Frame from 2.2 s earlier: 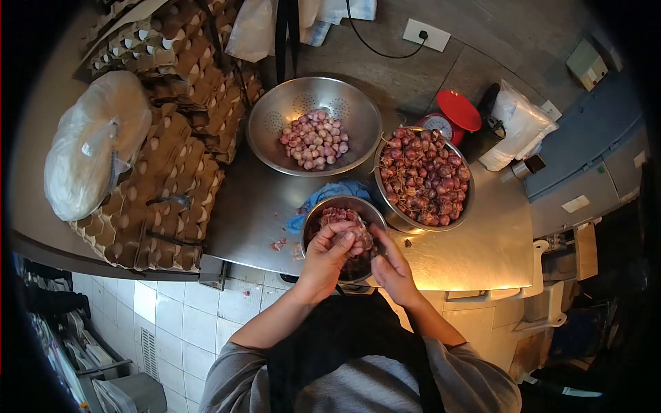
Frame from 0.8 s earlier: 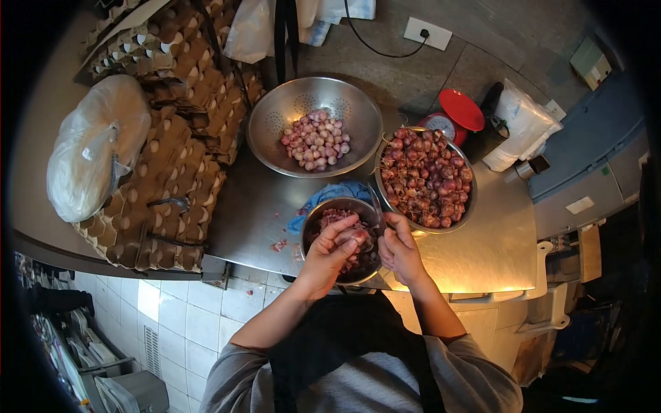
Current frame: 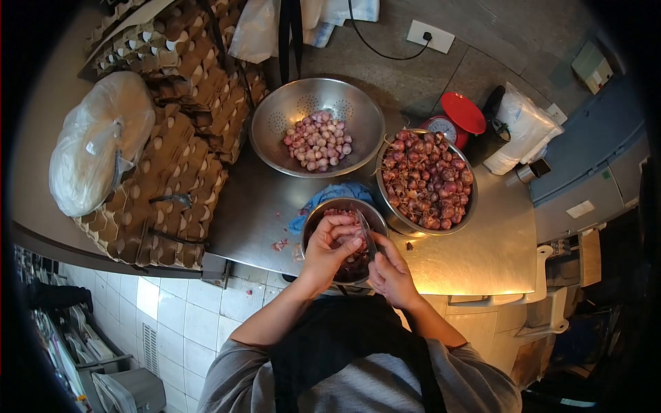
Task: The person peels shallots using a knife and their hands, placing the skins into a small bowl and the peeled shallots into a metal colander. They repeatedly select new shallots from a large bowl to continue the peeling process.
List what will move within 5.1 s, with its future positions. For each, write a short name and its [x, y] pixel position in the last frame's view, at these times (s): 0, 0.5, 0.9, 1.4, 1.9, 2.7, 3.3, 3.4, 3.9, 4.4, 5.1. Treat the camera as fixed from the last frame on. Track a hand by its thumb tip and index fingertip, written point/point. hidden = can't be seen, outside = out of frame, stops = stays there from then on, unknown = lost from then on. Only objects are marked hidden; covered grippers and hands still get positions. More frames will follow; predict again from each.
small paring knife: [368, 234] [361, 231] [371, 229] [364, 231] [376, 230] [365, 231] [371, 228] [379, 223] [376, 235] [407, 249] [436, 225]
shallot: [353, 237] [356, 237] [358, 238] [358, 239] [356, 235] [358, 238] [354, 235] [351, 231] [336, 209] hidden hidden
left hand: [358, 240]/[353, 222] [361, 243]/[346, 217] [356, 240]/[349, 221] [358, 241]/[358, 229] [357, 235]/[358, 225] [354, 235]/[354, 225] [354, 236]/[356, 224] [353, 233]/[355, 221] [347, 213]/[345, 197] [412, 157]/[426, 153] [436, 189]/[433, 178]
right hand: [378, 256]/[369, 234] [373, 258]/[370, 235] [380, 248]/[371, 230] [375, 253]/[372, 233] [382, 249]/[376, 229] [374, 252]/[368, 232] [381, 245]/[375, 227] [386, 242]/[381, 224] [386, 255]/[381, 235] [413, 270]/[409, 253] [445, 242]/[432, 227]

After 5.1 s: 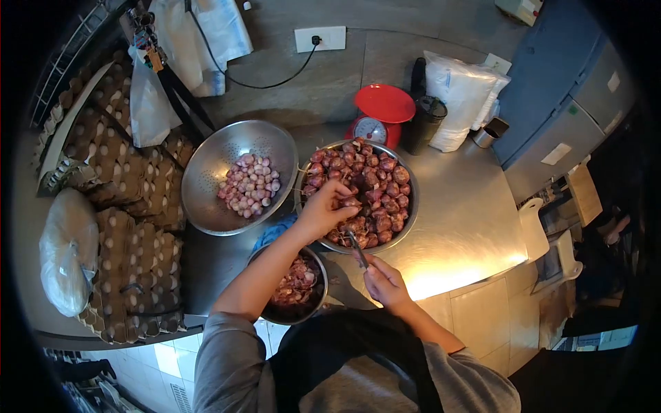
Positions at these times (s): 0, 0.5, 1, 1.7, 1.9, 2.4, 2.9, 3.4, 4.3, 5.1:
small paring knife: [357, 251] [294, 273] [271, 270] [282, 280] [270, 298] [273, 301] [259, 281] [272, 284] [293, 282] [288, 289]
shallot: [350, 203] [280, 276] [276, 290] [252, 285] [256, 291] [259, 299] [254, 299] [261, 295] [272, 300] [273, 297]
left hand: [354, 209]/[349, 198] [288, 276]/[284, 266] [280, 298]/[273, 286] [249, 290]/[251, 272] [255, 295]/[259, 279] [265, 305]/[267, 292] [255, 307]/[252, 291] [264, 301]/[260, 289] [265, 298]/[266, 292] [269, 300]/[270, 288]
right hand: [369, 268]/[357, 252] [311, 293]/[305, 266] [286, 287]/[284, 285] [293, 300]/[286, 277] [286, 315]/[278, 286] [288, 318]/[283, 292] [274, 301]/[269, 289] [277, 290]/[277, 278] [306, 300]/[296, 281] [302, 304]/[289, 293]

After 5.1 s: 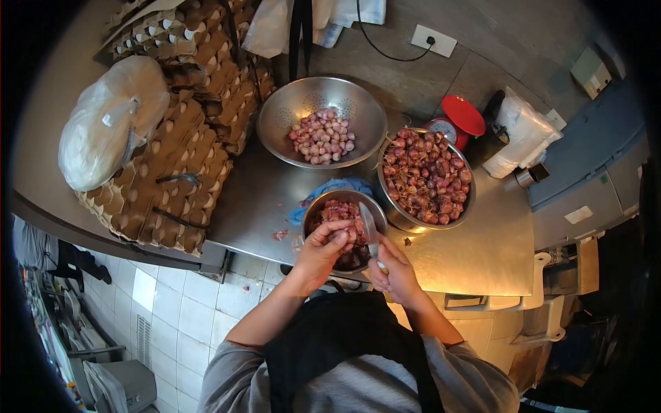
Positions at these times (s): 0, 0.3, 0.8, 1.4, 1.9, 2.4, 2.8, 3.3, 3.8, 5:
small paring knife: [370, 228] [366, 225] [359, 237] [364, 228] [368, 232] [371, 208] [360, 224] [351, 212] [330, 224] [379, 220]
shallot: [349, 234] [354, 242] [349, 235] [356, 233] [365, 229] [365, 222] [353, 235] [337, 227] [324, 225] [361, 226]
left hand: [345, 236]/[347, 225] [354, 248]/[349, 229] [352, 242]/[346, 232] [360, 245]/[351, 233] [369, 238]/[358, 226] [361, 226]/[355, 217] [360, 239]/[349, 230] [353, 227]/[340, 221] [339, 227]/[325, 221] [352, 226]/[358, 216]
right hand: [382, 246]/[367, 234] [376, 246]/[366, 230] [370, 262]/[367, 233] [373, 251]/[367, 233] [379, 253]/[378, 231] [386, 230]/[379, 215] [372, 241]/[365, 225] [354, 235]/[359, 222] [357, 223]/[361, 251] [390, 235]/[377, 225]

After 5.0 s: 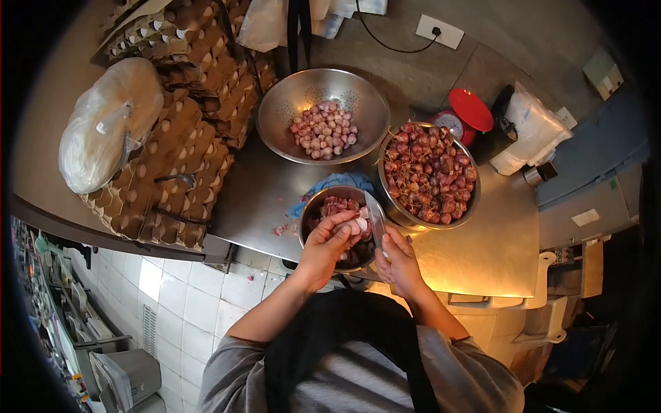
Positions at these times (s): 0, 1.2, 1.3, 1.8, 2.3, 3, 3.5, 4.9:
small paring knife: [376, 220] [365, 224] [360, 221] [352, 231] [376, 221] [364, 224] [359, 228] [368, 226]
shallot: [356, 226] [343, 225] [339, 226] [334, 243] [348, 234] [357, 232] [353, 232] [354, 118]
left hand: [347, 226]/[354, 216] [348, 236]/[342, 222] [345, 234]/[335, 221] [336, 244]/[332, 230] [355, 241]/[351, 225] [362, 237]/[352, 223] [363, 238]/[355, 221] [366, 127]/[366, 113]
right hand: [386, 236]/[374, 225] [374, 237]/[365, 225] [371, 242]/[354, 228] [363, 240]/[350, 236] [377, 229]/[370, 217] [377, 249]/[367, 228] [378, 248]/[370, 225] [381, 250]/[379, 227]

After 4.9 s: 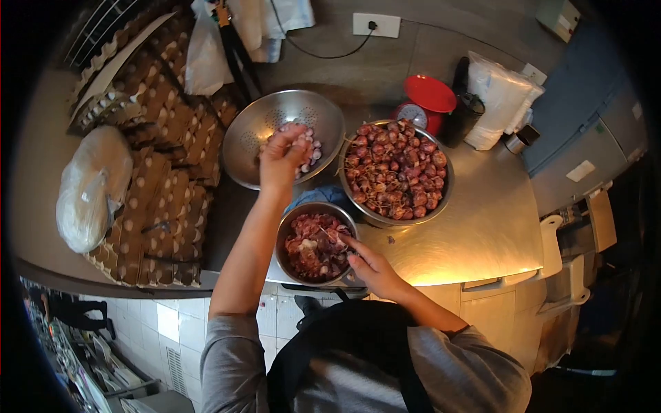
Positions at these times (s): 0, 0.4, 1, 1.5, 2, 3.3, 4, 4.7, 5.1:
small paring knife: [333, 237] [390, 240] [345, 228] [311, 263] [319, 237] [324, 237] [338, 226] [319, 247] [327, 242]
shallot: hidden [385, 176] [318, 227] [301, 267] [319, 252] [317, 251] [319, 246] [311, 247] [322, 250]
left hand: [307, 144]/[306, 130] [385, 181]/[386, 172] [317, 225]/[319, 217] [303, 264]/[300, 256] [313, 254]/[313, 241] [312, 256]/[311, 246] [312, 249]/[315, 237] [313, 252]/[306, 241] [326, 257]/[316, 245]
right hand: [350, 259]/[345, 236] [399, 259]/[391, 245] [364, 254]/[353, 233] [327, 278]/[319, 253] [336, 260]/[329, 249] [344, 259]/[332, 242] [350, 244]/[341, 227] [339, 266]/[329, 244] [337, 256]/[330, 239]

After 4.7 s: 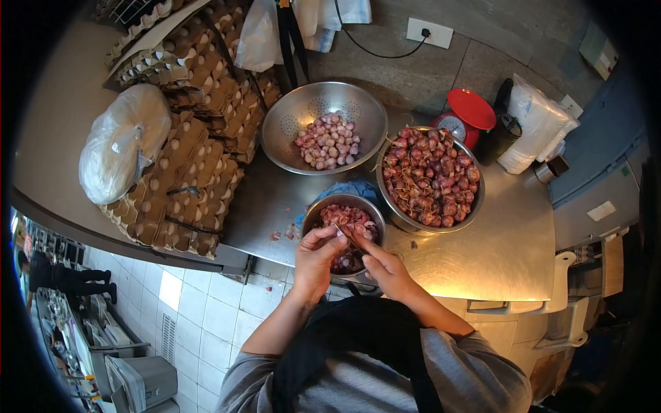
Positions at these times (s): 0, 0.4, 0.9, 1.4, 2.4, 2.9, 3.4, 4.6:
small paring knife: [349, 237] [358, 234] [354, 225] [358, 227] [353, 231] [363, 228] [358, 227] [368, 223]
left hand: [343, 241]/[337, 230] [355, 248]/[347, 234] [351, 244]/[351, 229] [344, 240]/[346, 230] [349, 247]/[346, 239] [342, 241]/[344, 231] [348, 243]/[342, 226] [337, 235]/[341, 225]
right hand: [365, 260]/[359, 236] [366, 249]/[361, 232] [367, 250]/[362, 236] [371, 256]/[365, 234] [370, 257]/[365, 235] [375, 252]/[369, 233] [372, 252]/[364, 234] [378, 243]/[374, 223]

